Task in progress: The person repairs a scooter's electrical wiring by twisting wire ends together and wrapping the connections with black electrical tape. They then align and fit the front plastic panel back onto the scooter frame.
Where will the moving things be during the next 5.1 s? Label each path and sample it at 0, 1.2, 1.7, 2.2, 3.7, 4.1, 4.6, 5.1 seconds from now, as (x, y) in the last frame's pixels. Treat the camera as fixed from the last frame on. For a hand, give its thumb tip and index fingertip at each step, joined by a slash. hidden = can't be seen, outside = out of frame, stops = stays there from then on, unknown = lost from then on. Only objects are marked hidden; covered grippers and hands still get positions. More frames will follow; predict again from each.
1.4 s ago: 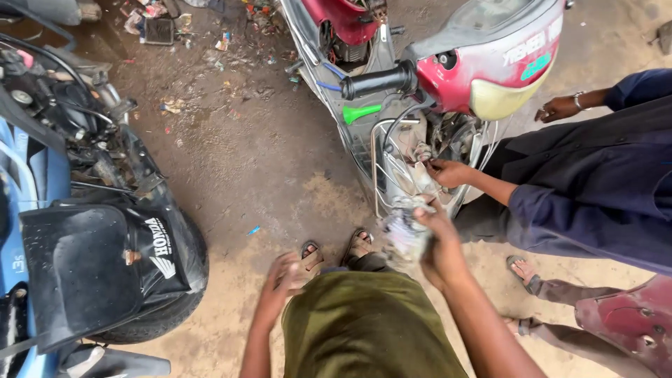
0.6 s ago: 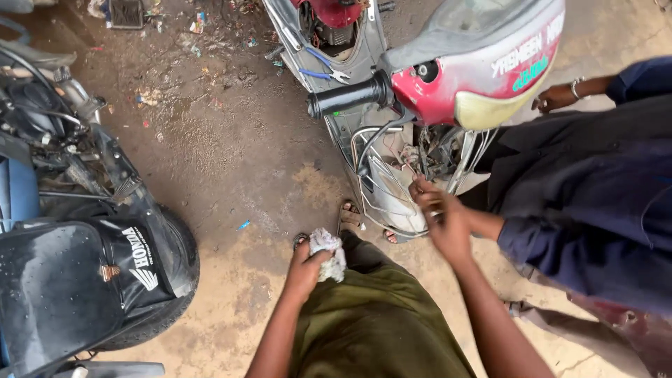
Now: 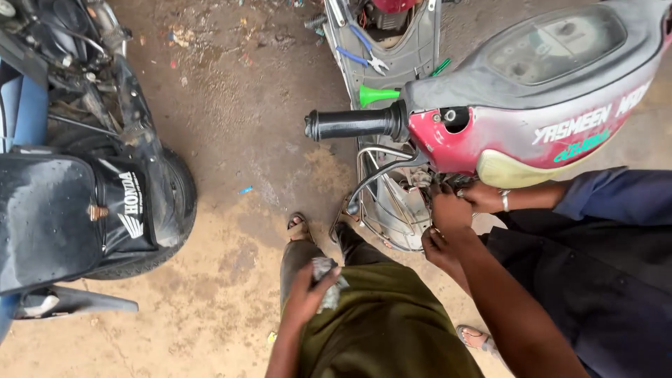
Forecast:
crumpled grey-white rag: (327, 281) (417, 248) (410, 249) (403, 255) (378, 244) (382, 232) (387, 217) (392, 203)
thin black electrical wire: hidden (453, 211) (447, 213) (442, 222) (414, 215) (427, 213) (428, 214) (432, 207)
left hand: (333, 272)/(326, 267) (431, 223)/(432, 221) (425, 222)/(427, 222) (425, 231)/(424, 231) (413, 227)/(414, 224) (417, 197)/(426, 208) (416, 198)/(424, 208) (426, 202)/(431, 203)
right hand: (438, 200)/(435, 189) (451, 218)/(448, 214) (455, 215)/(455, 214) (455, 214)/(455, 212) (422, 220)/(414, 221) (429, 219)/(420, 222) (430, 222)/(420, 226) (495, 256)/(506, 258)

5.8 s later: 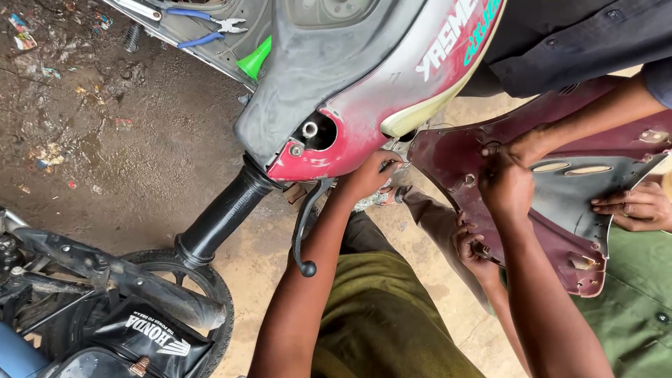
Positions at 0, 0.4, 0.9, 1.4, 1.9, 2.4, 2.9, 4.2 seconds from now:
crumpled grey-white rag: (370, 201) (380, 204) (389, 200) (397, 197) (405, 194) (410, 191) (410, 191) (370, 211)
thin black electrical wire: (404, 164) hidden hidden hidden (396, 154) (395, 153) (396, 152) (389, 161)
left hand: (399, 165)/(399, 159) (395, 163)/(398, 157) (392, 181)/(396, 169) (391, 171)/(392, 167) (395, 160)/(393, 153) (395, 159)/(391, 151) (395, 160)/(395, 153) (389, 173)/(386, 167)
right hand: (486, 167)/(492, 161) (440, 178)/(436, 170) (444, 163)/(431, 157) (428, 155)/(417, 153) (408, 148)/(397, 142) (397, 154)/(393, 150) (404, 151)/(398, 149) (397, 154)/(394, 154)

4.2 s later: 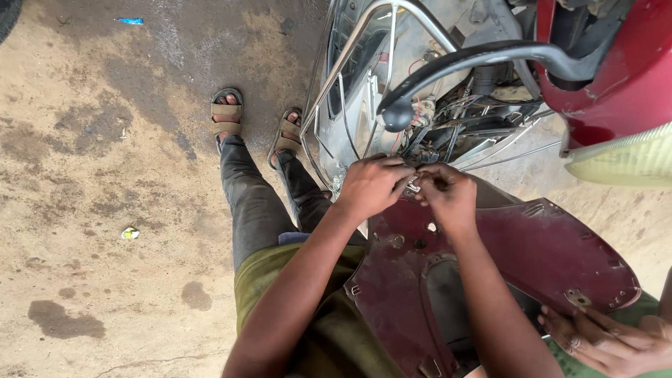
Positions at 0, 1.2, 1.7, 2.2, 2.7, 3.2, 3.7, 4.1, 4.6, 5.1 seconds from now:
crumpled grey-white rag: (340, 184) hidden (381, 209) (397, 214) (395, 211) (396, 209) (388, 211) (388, 213) (381, 214) (377, 211)
thin black electrical wire: (417, 173) (408, 171) (412, 179) (429, 175) (425, 180) (418, 193) (421, 182) (423, 182) (417, 178) (416, 179)
left hand: (407, 181)/(409, 173) (396, 178)/(401, 172) (405, 166)/(407, 159) (425, 172)/(429, 167) (422, 175)/(418, 174) (419, 179)/(422, 170) (420, 178)/(422, 173) (419, 180)/(420, 173) (415, 186)/(415, 179) (413, 189)/(414, 182)
right hand: (426, 178)/(422, 174) (406, 196)/(404, 184) (418, 187)/(416, 185) (430, 182)/(427, 179) (431, 181)/(427, 180) (432, 188)/(429, 181) (427, 186)/(425, 182) (433, 189)/(429, 183) (424, 196)/(422, 176) (432, 196)/(414, 172)

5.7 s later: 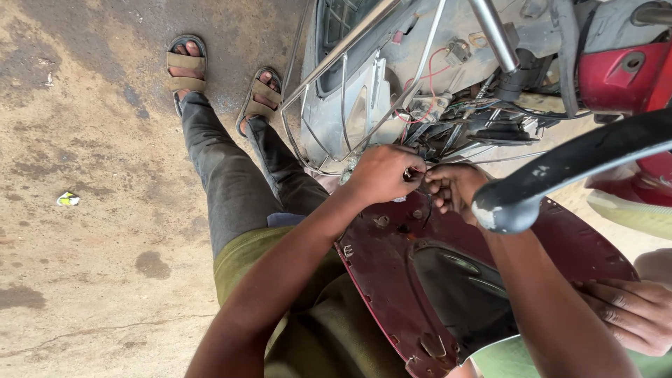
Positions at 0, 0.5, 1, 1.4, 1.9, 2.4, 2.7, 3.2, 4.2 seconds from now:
crumpled grey-white rag: (354, 168) (377, 195) (354, 169) (371, 196) (386, 196) (377, 197) (374, 197) (378, 196) (354, 147)
thin black electrical wire: (428, 168) (424, 173) (431, 169) (418, 169) (421, 168) (419, 172) (415, 167) (419, 169) (430, 154)
left hand: (416, 182)/(419, 172) (417, 179)/(416, 170) (419, 182)/(422, 173) (410, 181)/(411, 168) (412, 180)/(415, 168) (409, 178)/(412, 171) (409, 179)/(411, 169) (416, 175)/(415, 167) (421, 169)/(428, 159)
right hand: (433, 172)/(431, 179) (432, 182)/(429, 169) (436, 171)/(433, 177) (422, 185)/(420, 163) (427, 175)/(426, 171) (424, 169)/(419, 187) (426, 180)/(422, 160) (432, 174)/(423, 164) (418, 171)/(428, 154)

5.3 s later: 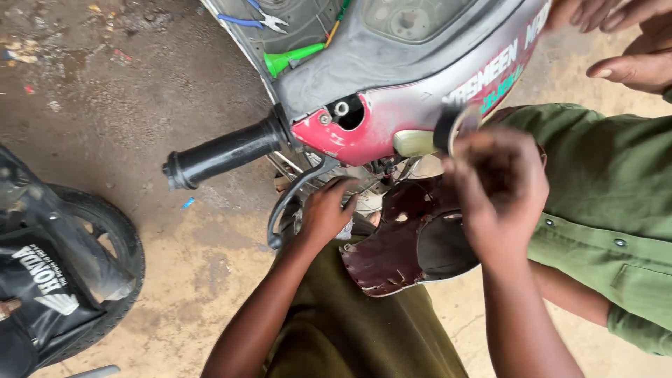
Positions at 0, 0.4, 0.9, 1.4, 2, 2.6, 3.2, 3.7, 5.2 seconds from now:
crumpled grey-white rag: (329, 261) (336, 287) (353, 292) (296, 235) (297, 231) (297, 230) (297, 230) (293, 231) (284, 228)
roll of black electrical tape: (457, 130) (377, 255) (372, 240) (364, 258) (366, 253) (369, 251) (368, 250) (365, 252) (359, 246)
left hand: (358, 199)/(360, 182) (363, 255)/(366, 231) (364, 250)/(371, 216) (352, 246)/(371, 226) (350, 242)/(373, 223) (352, 241)/(375, 220) (352, 240)/(376, 221) (352, 242)/(373, 221) (346, 239)/(361, 218)
right hand: (459, 160)/(476, 152) (396, 254)/(393, 243) (376, 267)/(381, 239) (371, 277)/(375, 255) (376, 268)/(382, 252) (379, 264)/(384, 258) (385, 264)/(385, 260) (381, 265)/(382, 259) (374, 260)/(370, 247)

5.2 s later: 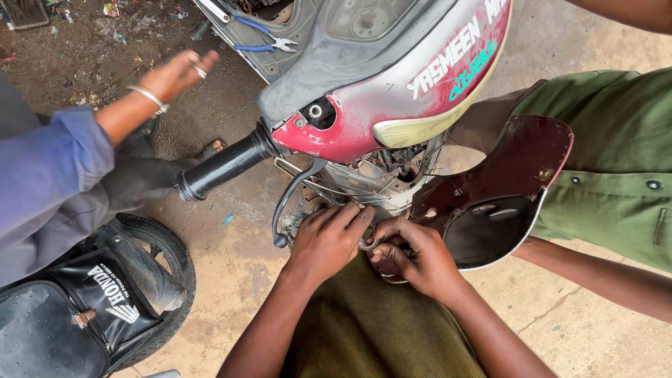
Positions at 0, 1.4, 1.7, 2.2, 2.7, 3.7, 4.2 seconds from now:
crumpled grey-white rag: (295, 226) (304, 241) (305, 239) (305, 228) (317, 223) (377, 272) (369, 270)
roll of black electrical tape: (368, 238) (379, 232) (377, 237) (378, 232) (383, 240) (403, 228) (396, 224)
left hand: (356, 233)/(367, 211) (376, 243)/(373, 222) (375, 245)/(376, 223) (370, 245)/(374, 220) (374, 244)/(384, 226) (404, 245)/(398, 231) (396, 243)/(393, 231)
right hand: (383, 250)/(378, 238) (394, 237)/(394, 224) (395, 242)/(396, 229) (402, 234)/(395, 228) (403, 247)/(399, 236) (421, 232)/(413, 222) (413, 235)/(412, 220)

